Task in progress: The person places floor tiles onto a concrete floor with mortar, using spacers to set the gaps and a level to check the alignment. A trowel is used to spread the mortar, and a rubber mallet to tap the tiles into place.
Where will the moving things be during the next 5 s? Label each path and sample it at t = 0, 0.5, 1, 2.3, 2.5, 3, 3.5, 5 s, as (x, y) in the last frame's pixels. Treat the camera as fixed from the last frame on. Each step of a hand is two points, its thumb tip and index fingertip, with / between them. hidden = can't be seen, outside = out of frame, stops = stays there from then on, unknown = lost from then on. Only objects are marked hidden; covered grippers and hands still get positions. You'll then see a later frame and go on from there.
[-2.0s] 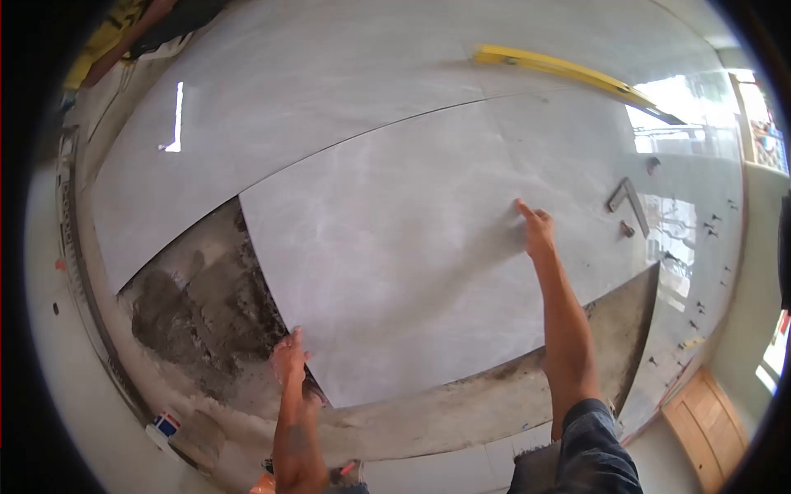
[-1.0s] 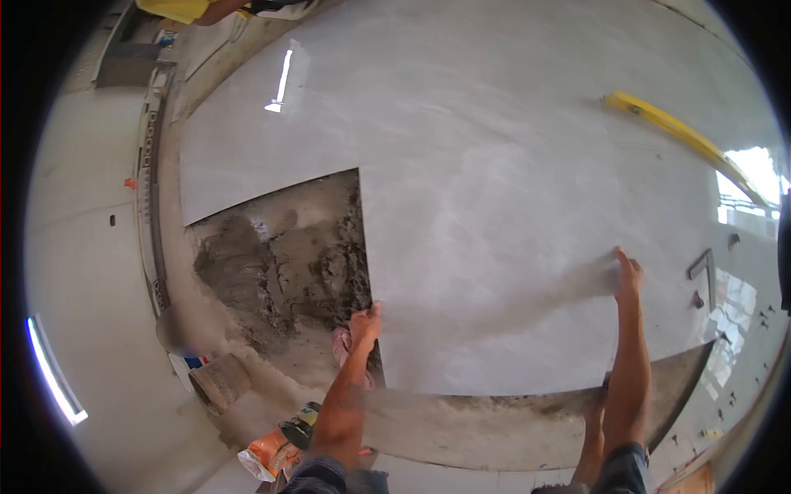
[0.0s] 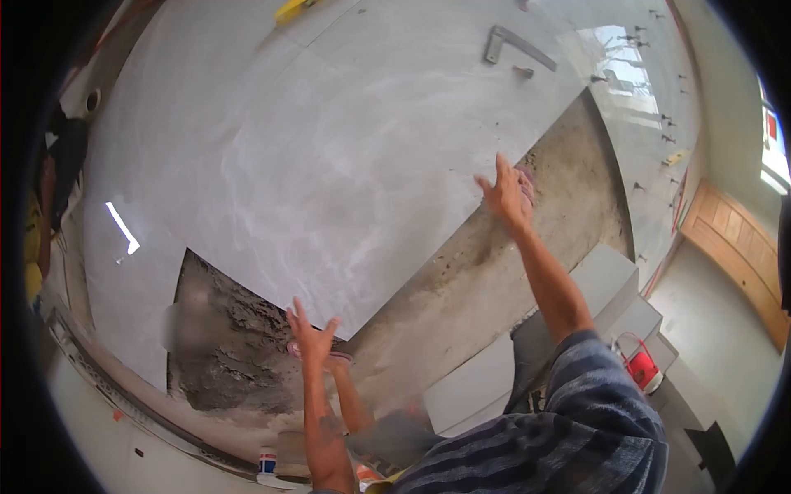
left hand: (336, 321)/(293, 298) (444, 193)/(399, 157) (437, 192)/(398, 156) (533, 471)/(516, 458) (608, 432)/(597, 418) (706, 280)/(700, 268) (744, 226)/(737, 214) (724, 238)/(722, 233)
right hand: (477, 179)/(500, 154) (527, 195)/(531, 169) (566, 283)/(568, 270) (597, 408)/(594, 393) (632, 405)/(622, 396) (673, 327)/(662, 323) (720, 315)/(712, 313) (727, 250)/(723, 247)

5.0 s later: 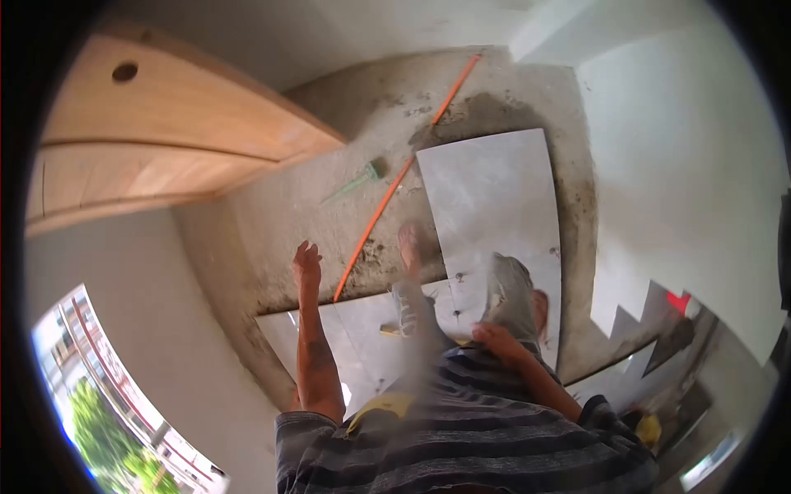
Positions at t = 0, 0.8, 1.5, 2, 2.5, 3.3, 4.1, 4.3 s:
green rubber mallet: (358, 180) (358, 180) (358, 173) (335, 175) (344, 258) (632, 327) (657, 389) (660, 388)
left hand: (316, 247)/(309, 242) (332, 204)/(325, 186) (353, 183)/(349, 172) (326, 182)/(320, 178) (386, 238)/(379, 233) (620, 325)/(620, 316) (662, 383)/(659, 379) (657, 369)/(656, 364)
right hand: (475, 340)/(472, 330) (472, 303)/(471, 312) (473, 272)/(488, 281) (534, 250)/(545, 253) (422, 335)/(427, 339) (574, 408)/(573, 405) (603, 405)/(601, 398) (607, 411)/(607, 404)

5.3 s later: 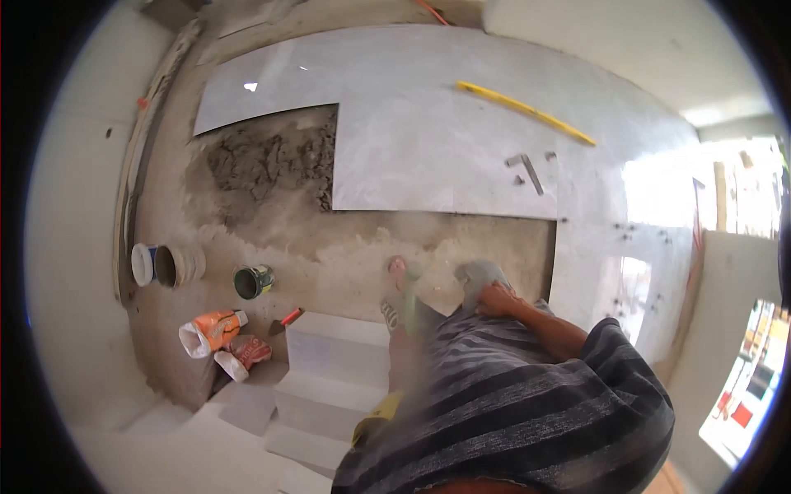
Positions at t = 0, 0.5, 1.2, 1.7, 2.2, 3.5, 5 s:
green rubber mallet: (412, 294) (407, 285) (342, 163) (350, 154) (342, 139) (351, 138) (394, 157)
left hand: (421, 335)/(408, 327) (393, 324)/(392, 320) (349, 187)/(342, 189) (356, 172)/(352, 179) (352, 153)/(351, 160) (357, 153)/(354, 160) (390, 175)/(385, 178)
right hand: (477, 314)/(481, 302) (472, 290)/(476, 301) (451, 187)/(455, 170) (386, 156)/(387, 139) unknown

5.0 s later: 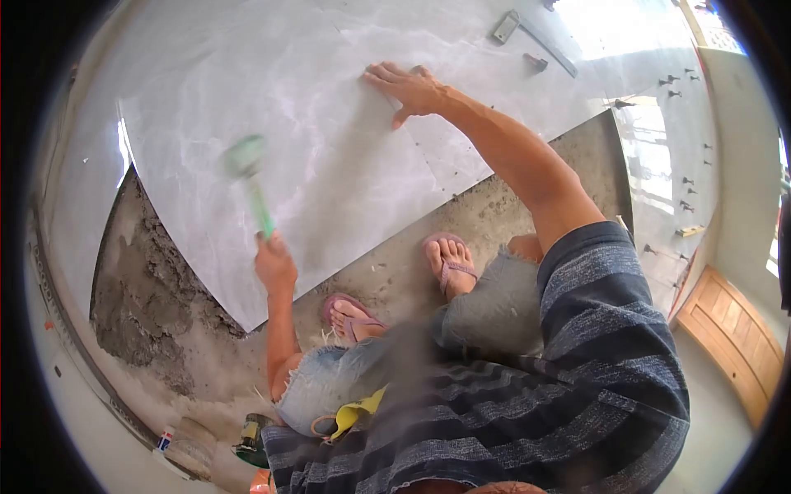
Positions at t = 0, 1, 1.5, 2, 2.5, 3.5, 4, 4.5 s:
green rubber mallet: (253, 185) (257, 215) (275, 187) (275, 198) (276, 194) (274, 200) (274, 197) (286, 190)
left hand: (271, 233)/(272, 239) (277, 268)/(280, 270) (295, 236)/(290, 252) (316, 251)/(292, 253) (316, 251)/(292, 252) (313, 258)/(289, 257) (314, 254)/(291, 254) (318, 245)/(299, 241)
right hand: (397, 125)/(364, 75) (420, 161)/(374, 117) (420, 169)/(376, 113) (408, 168)/(370, 111) (412, 174)/(374, 114) (432, 212)/(422, 183) (462, 198)/(456, 166) (459, 207)/(459, 178)

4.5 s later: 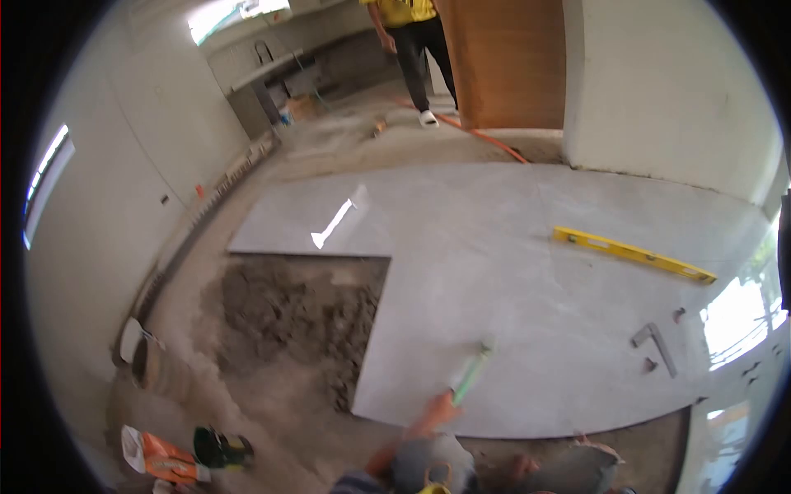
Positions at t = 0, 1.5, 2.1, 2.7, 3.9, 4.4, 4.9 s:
right hand: (562, 441)/(573, 424) (533, 416)/(536, 422) (522, 418)/(523, 414) (536, 419)/(539, 393) (550, 431)/(562, 397) (555, 434)/(563, 403) (552, 424)/(560, 403)

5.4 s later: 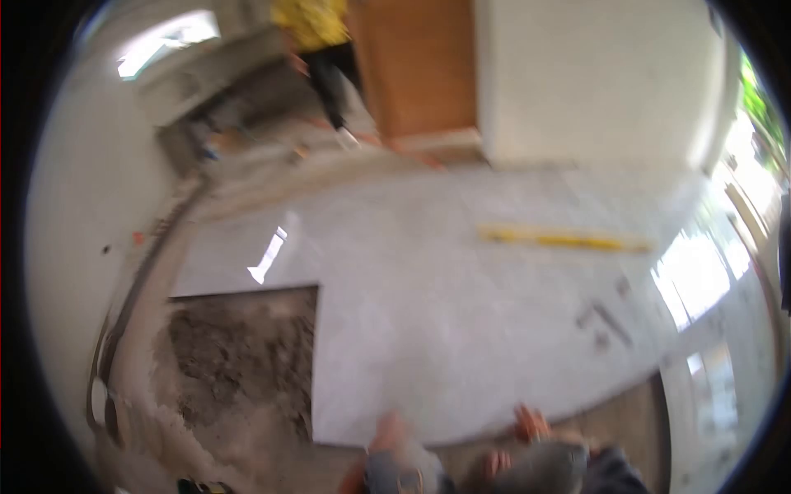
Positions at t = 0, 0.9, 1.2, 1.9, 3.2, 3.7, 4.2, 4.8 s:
green rubber mallet: (390, 368) (330, 351) (342, 324) (391, 366) (387, 391) hidden hidden (390, 376)
left hand: (411, 421)/(397, 412) (357, 381)/(355, 386) (356, 361)/(353, 371) (398, 415)/(391, 408) (395, 418)/(385, 424) unknown
right hand: (512, 432)/(514, 420) (452, 372)/(451, 330) (450, 369)/(449, 326) (506, 372)/(502, 337) (658, 214)/(682, 177) unknown

